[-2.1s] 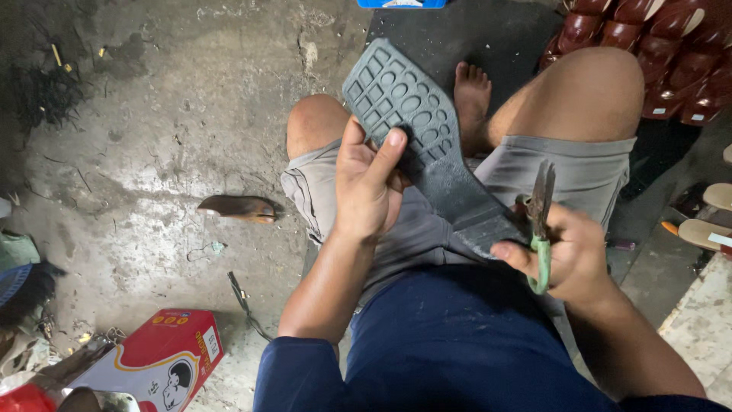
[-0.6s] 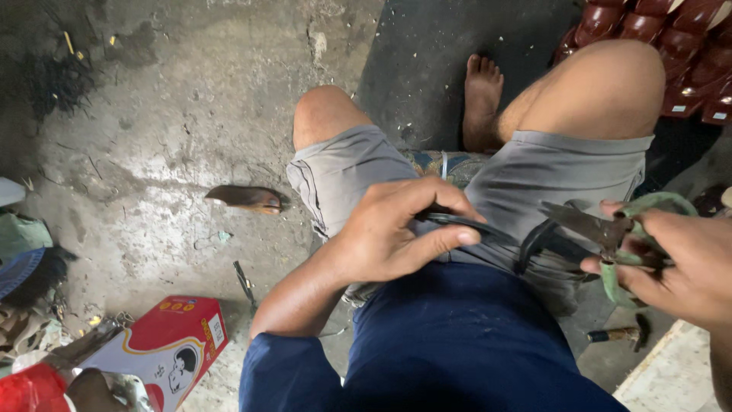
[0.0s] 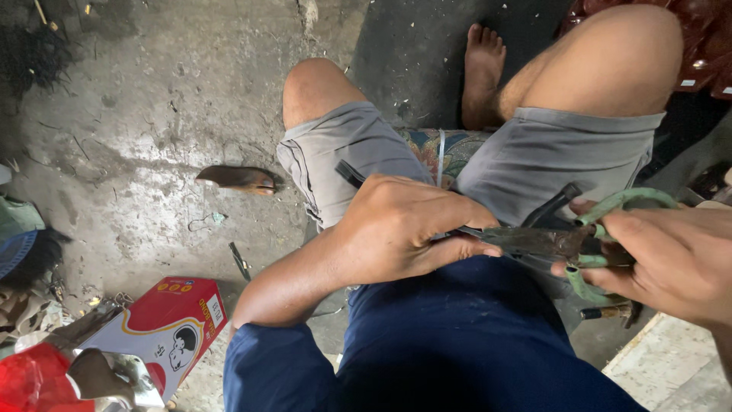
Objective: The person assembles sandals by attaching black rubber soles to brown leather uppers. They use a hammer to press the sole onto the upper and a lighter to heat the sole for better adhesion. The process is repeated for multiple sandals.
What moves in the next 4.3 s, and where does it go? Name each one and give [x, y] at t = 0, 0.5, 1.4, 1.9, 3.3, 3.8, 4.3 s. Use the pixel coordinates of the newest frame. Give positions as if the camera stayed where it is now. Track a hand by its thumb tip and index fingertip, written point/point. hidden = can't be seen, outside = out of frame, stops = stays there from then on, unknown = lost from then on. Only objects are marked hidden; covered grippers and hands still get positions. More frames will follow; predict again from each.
black rubber sole: [460, 232] [474, 223] [433, 13] outside outside outside [606, 123]
green-handled scissors: [578, 244] [605, 227] outside outside stops
left hand: [489, 259]/[485, 228] [482, 240]/[478, 213] outside outside outside outside [545, 110]/[551, 82]
right hand: [578, 273]/[611, 238] [630, 246]/[636, 206] outside outside unknown

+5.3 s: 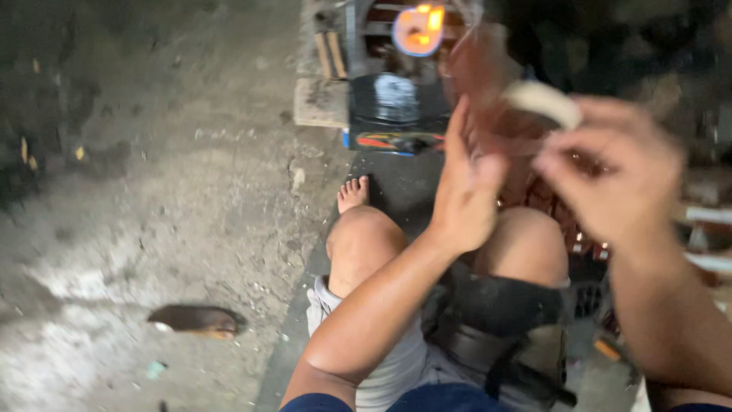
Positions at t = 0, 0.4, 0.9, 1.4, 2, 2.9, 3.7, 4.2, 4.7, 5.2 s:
black rubber sole: [520, 303] [520, 303] [520, 303] [520, 303] [520, 303] [520, 303] outside [490, 402] [491, 401] outside
brown leather sandal upper: [503, 97] [404, 35] [439, 53] [450, 147] [467, 302] [464, 359] [488, 368] [456, 379] [450, 394] [459, 395]
left hand: [508, 166]/[481, 109] [531, 219]/[497, 190] [521, 214]/[490, 188] [482, 144]/[434, 96] [466, 289]/[455, 244] [445, 314]/[442, 286] [465, 345]/[460, 297] [435, 363]/[463, 317] [435, 375]/[463, 332] [475, 408]/[473, 339]
right hand: [541, 151]/[559, 132] [422, 36]/[426, 26] [455, 52]/[457, 39] unknown

